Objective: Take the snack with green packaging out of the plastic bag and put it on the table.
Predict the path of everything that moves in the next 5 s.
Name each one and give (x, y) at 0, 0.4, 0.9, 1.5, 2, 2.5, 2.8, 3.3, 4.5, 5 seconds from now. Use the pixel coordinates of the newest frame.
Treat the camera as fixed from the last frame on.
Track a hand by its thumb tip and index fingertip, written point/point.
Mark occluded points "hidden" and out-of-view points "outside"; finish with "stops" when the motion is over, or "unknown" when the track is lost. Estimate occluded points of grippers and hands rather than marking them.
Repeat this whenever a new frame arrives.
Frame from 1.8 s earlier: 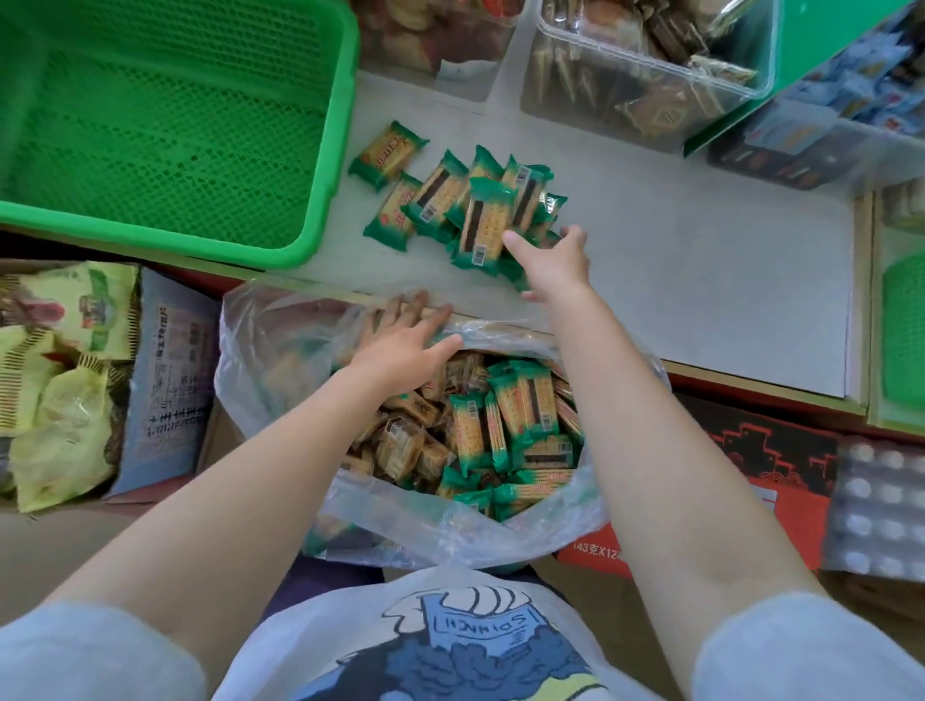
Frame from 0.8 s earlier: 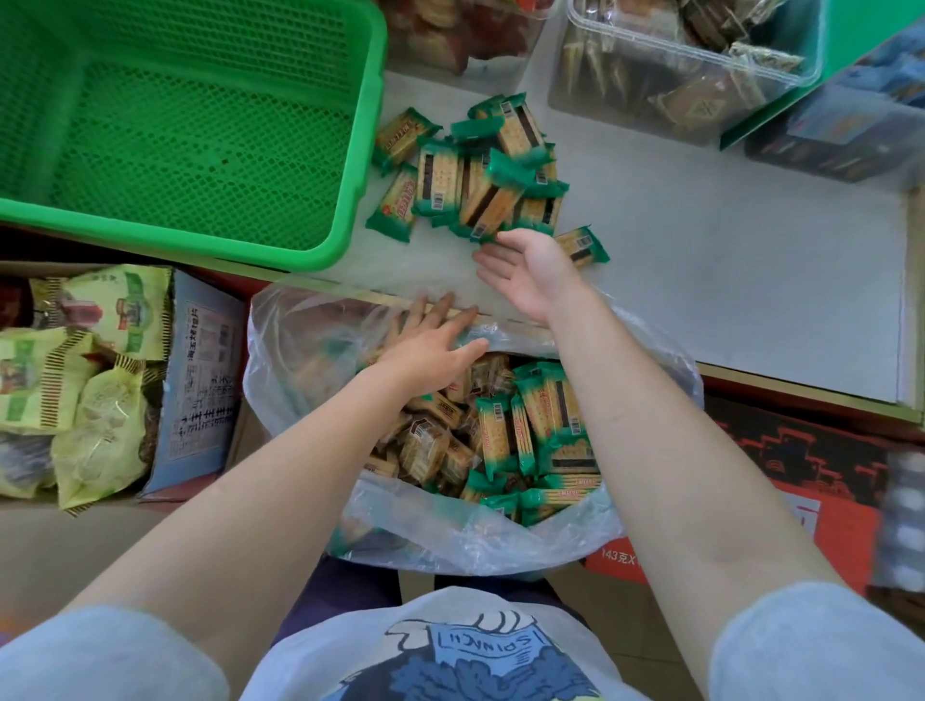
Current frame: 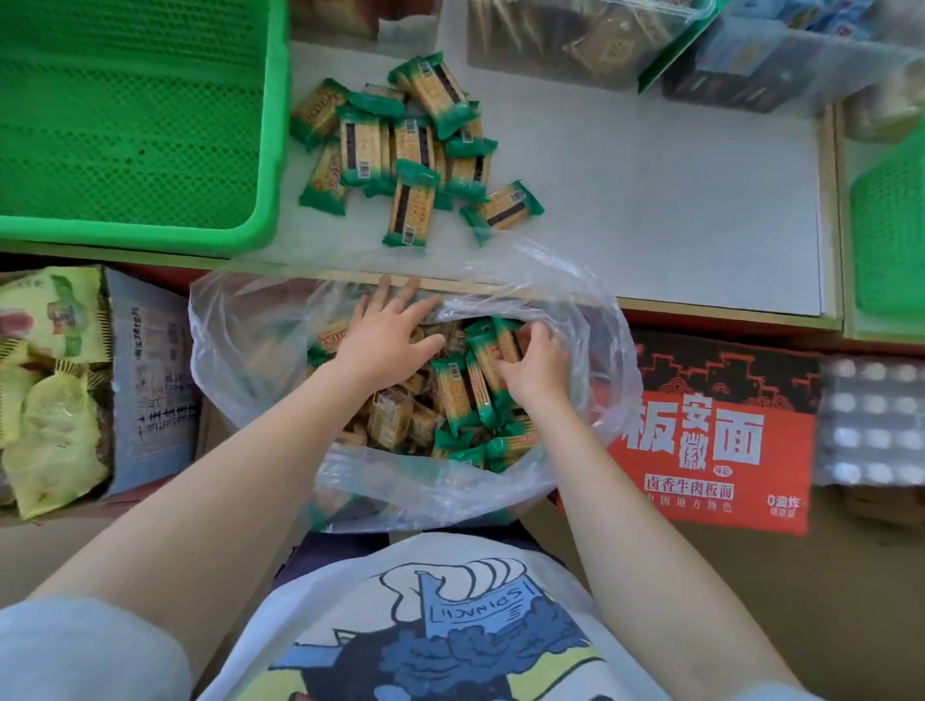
green-edged cracker packet: (507, 343) (516, 334) (481, 178) (453, 206) (453, 206) (453, 206) (453, 206) (453, 206) hidden hidden
green-edged cracker packet: (488, 361) (488, 361) (488, 361) (483, 360) (488, 383) (424, 150) (418, 142) stops
green-edged cracker packet: (478, 389) (478, 389) (478, 389) (478, 389) (478, 389) (478, 389) (478, 389) (481, 389) (451, 219) (451, 219)
green-edged cracker packet: (452, 392) (452, 392) (452, 392) (452, 392) (452, 392) (452, 392) (452, 392) (452, 392) (444, 396) (463, 355)
left hand: (442, 331)/(438, 289) (432, 322)/(434, 289) (433, 320)/(431, 284) (438, 327)/(432, 285) (439, 327)/(433, 286) (441, 321)/(433, 286) (439, 328)/(431, 288) (437, 323)/(432, 290) (397, 327)/(388, 279) (391, 314)/(376, 271)
right hand: (502, 359)/(525, 334) (530, 322)/(521, 329) (493, 194)/(490, 185) (475, 354)/(490, 344) (471, 378)/(491, 368) (461, 215)/(465, 201) (473, 361)/(475, 361) (492, 399)/(494, 388) (438, 400)/(464, 386) (474, 335)/(473, 351)

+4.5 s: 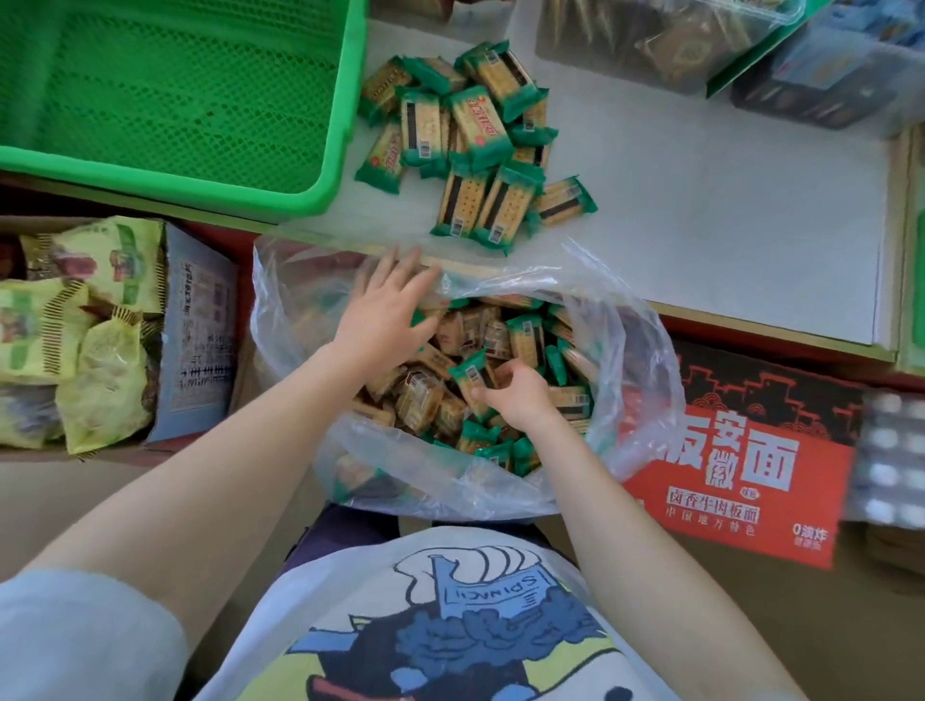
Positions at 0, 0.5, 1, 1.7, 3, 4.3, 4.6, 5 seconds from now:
green-edged cracker packet: (476, 384) (506, 344) (431, 202) stops
green-edged cracker packet: (526, 341) (526, 341) (526, 341) (525, 338) (462, 122) stops
green-edged cracker packet: hidden hidden hidden hidden hidden (526, 297) (501, 134) (497, 111)
left hand: (440, 310)/(437, 261) (436, 296)/(424, 252) (437, 288)/(422, 254) (447, 314)/(442, 266) (451, 305)/(438, 268) (455, 279)/(448, 267) (459, 299)/(436, 263) (505, 344)/(513, 282)
right hand: (471, 387)/(496, 377) (520, 324)/(516, 340) (477, 238)/(476, 236) (502, 345)/(547, 332) (521, 283)/(517, 276) (556, 285)/(551, 307) (514, 159)/(511, 170) (545, 361)/(543, 366)

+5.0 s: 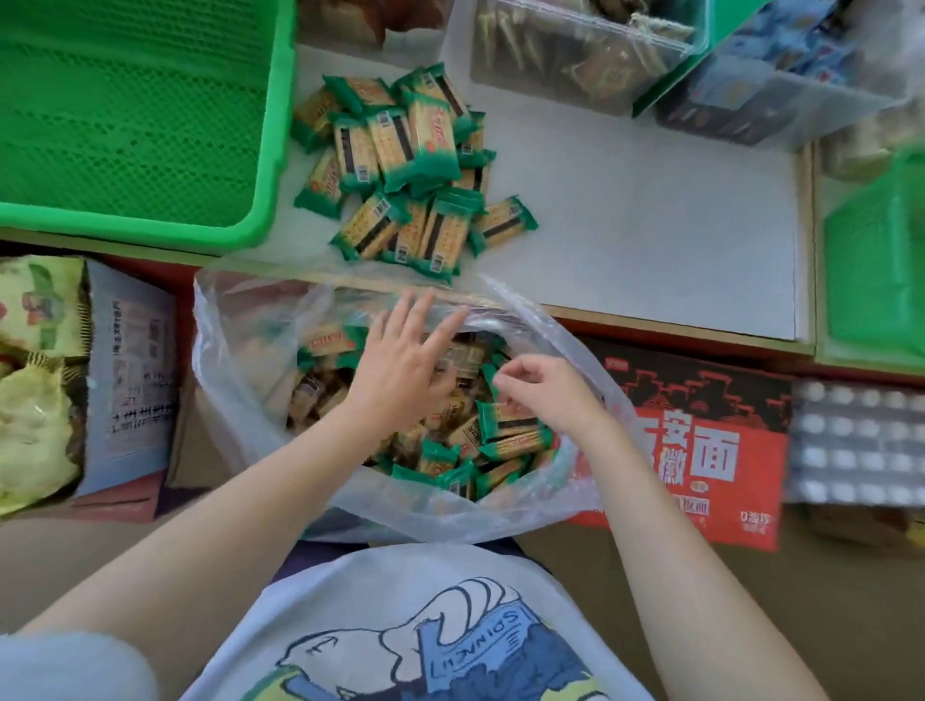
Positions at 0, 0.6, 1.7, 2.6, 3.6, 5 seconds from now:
clear plastic bag: (412, 405) (402, 404) (409, 407) (408, 407) (390, 405) (427, 407)
green-edged cracker packet: hidden (520, 368) (500, 317) (450, 212) stops
left hand: (457, 365)/(461, 303) (493, 376)/(505, 321) (428, 294)/(429, 286) (483, 371)/(506, 312) (498, 376)/(501, 323) (481, 381)/(473, 356)
right hand: (497, 380)/(495, 384) (531, 389)/(530, 349) (538, 315)/(537, 314) (538, 405)/(539, 355) (533, 375)/(574, 359) (552, 346)/(563, 334)

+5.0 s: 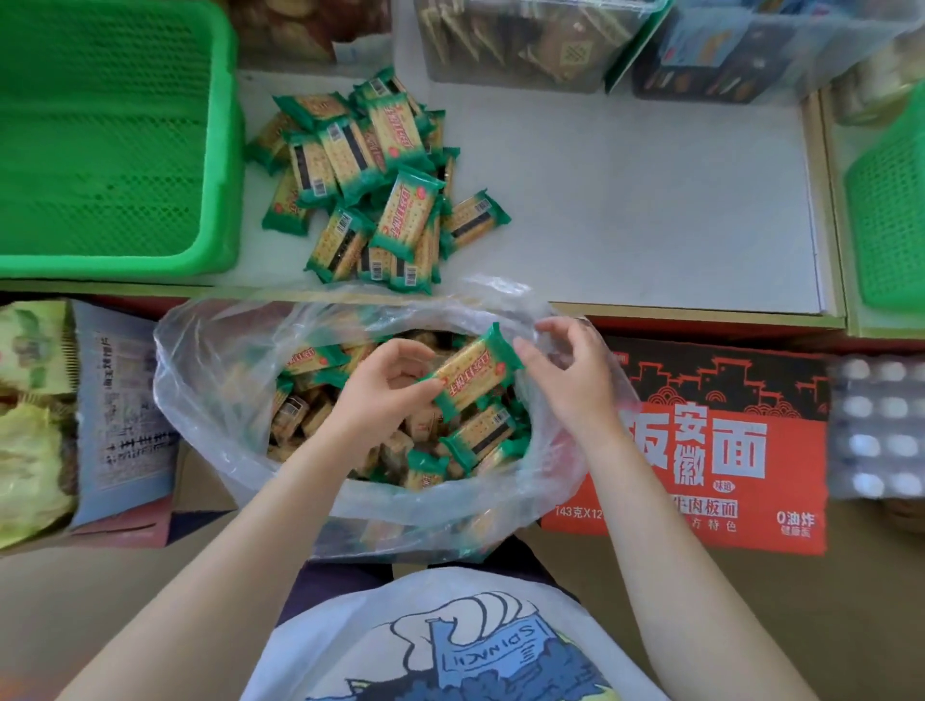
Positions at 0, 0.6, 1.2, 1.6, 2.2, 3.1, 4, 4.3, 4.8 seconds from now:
clear plastic bag: (387, 416) (389, 410) (368, 414) (383, 415) (396, 417) (395, 413) (389, 424) (397, 424) (405, 414)
green-edged cracker packet: (471, 371) (525, 296) (371, 153) stops
green-edged cracker packet: hidden (478, 355) (478, 355) (478, 355) (471, 363) (405, 124) stops
green-edged cracker packet: hidden hidden hidden hidden hidden hidden (485, 400) (437, 312) (471, 185)
left hand: (443, 384)/(433, 359) (371, 320)/(364, 286) (369, 342)/(365, 290) (420, 368)/(428, 303) (420, 369)/(435, 315) (423, 353)/(412, 307) (460, 407)/(458, 401) (376, 308)/(364, 287) (367, 358)/(351, 298)
right hand: (514, 339)/(530, 326) (544, 288)/(557, 297) (423, 204)/(436, 199) (474, 377)/(473, 385) (478, 368)/(475, 381) (467, 349)/(463, 344) (503, 389)/(509, 380) (443, 315)/(449, 325) (454, 300)/(455, 292)

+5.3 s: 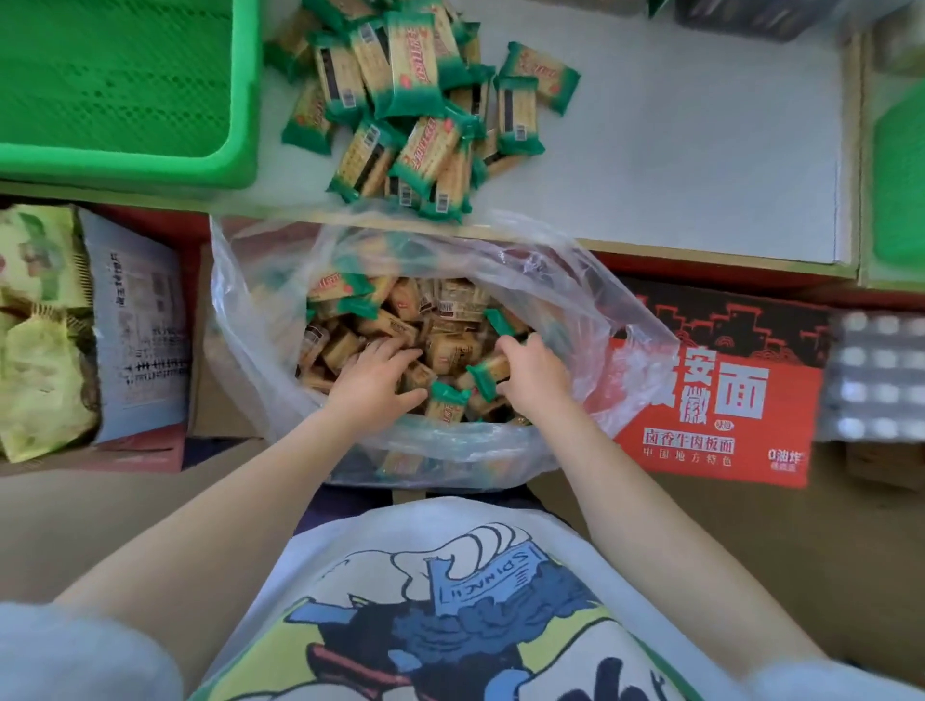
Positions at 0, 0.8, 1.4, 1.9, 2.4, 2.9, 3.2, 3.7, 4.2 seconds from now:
green-edged cracker packet: (494, 371) (454, 155) (501, 175) (501, 175) (501, 175) hidden hidden hidden hidden
green-edged cracker packet: (445, 403) (445, 403) (445, 404) (470, 351) (486, 186) (489, 158) stops
green-edged cracker packet: hidden hidden hidden hidden hidden hidden (366, 321) (378, 321) (448, 114)
left hand: (427, 386)/(417, 345) (416, 372)/(399, 334) (406, 383)/(398, 336) (409, 374)/(400, 335) (407, 367)/(400, 335) (398, 369)/(394, 332) (333, 338)/(313, 292) (317, 318)/(303, 272) (327, 257)/(316, 205)
right hand: (504, 383)/(499, 345) (466, 210)/(475, 202) (453, 390)/(456, 381) (489, 322)/(487, 333) (483, 217)/(483, 223) (460, 248)/(458, 247) (363, 302)/(375, 290) (403, 312)/(407, 315) (436, 163)/(458, 152)

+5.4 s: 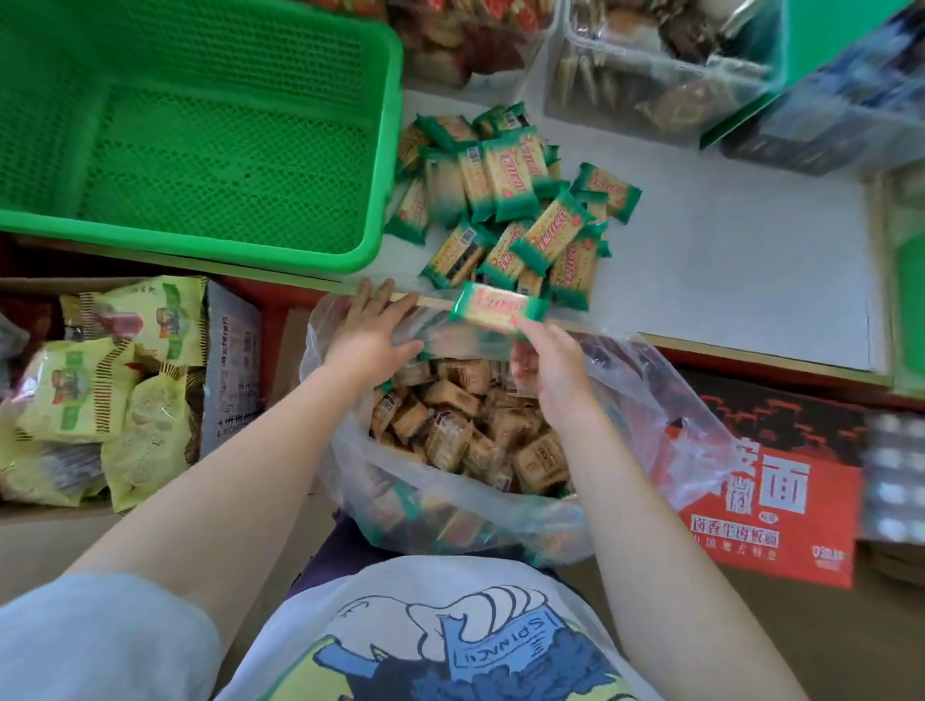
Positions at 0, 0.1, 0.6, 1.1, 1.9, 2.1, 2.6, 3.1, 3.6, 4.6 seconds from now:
clear plastic bag: (499, 426) (495, 424) (503, 421) (499, 419) (492, 414) (496, 418) (498, 418) (502, 420) (475, 419) (476, 417)
green-edged cracker packet: (476, 179) (476, 179) (476, 179) (476, 179) (476, 179) (476, 179) (476, 179) (476, 179) (476, 179) (452, 172)
green-edged cracker packet: (509, 176) (509, 176) (509, 176) (509, 176) (509, 176) (509, 176) (509, 176) (509, 176) (509, 176) (481, 135)
green-edged cracker packet: (499, 308) (515, 238) (526, 179) (526, 179) (526, 179) (526, 179) (526, 179) (526, 179) (526, 179) (515, 139)
green-edged cracker packet: hidden hidden (456, 341) (453, 339) (456, 338) (456, 338) (451, 344) (492, 324) (543, 222) (542, 143)
left hand: (419, 339)/(410, 290) (419, 338)/(410, 288) (421, 344)/(409, 291) (437, 343)/(412, 299) (424, 344)/(440, 306) (412, 327)/(428, 292) (407, 343)/(426, 296) (419, 337)/(428, 294) (430, 328)/(431, 294) (413, 344)/(416, 293)
right hand: (517, 322)/(510, 330) (522, 271)/(516, 273) (503, 271)/(492, 268) (489, 341)/(476, 304) (505, 307)/(491, 275) (521, 330)/(505, 313) (423, 337)/(442, 331) (504, 319)/(514, 268) (581, 216)/(586, 218) (476, 218)/(500, 164)

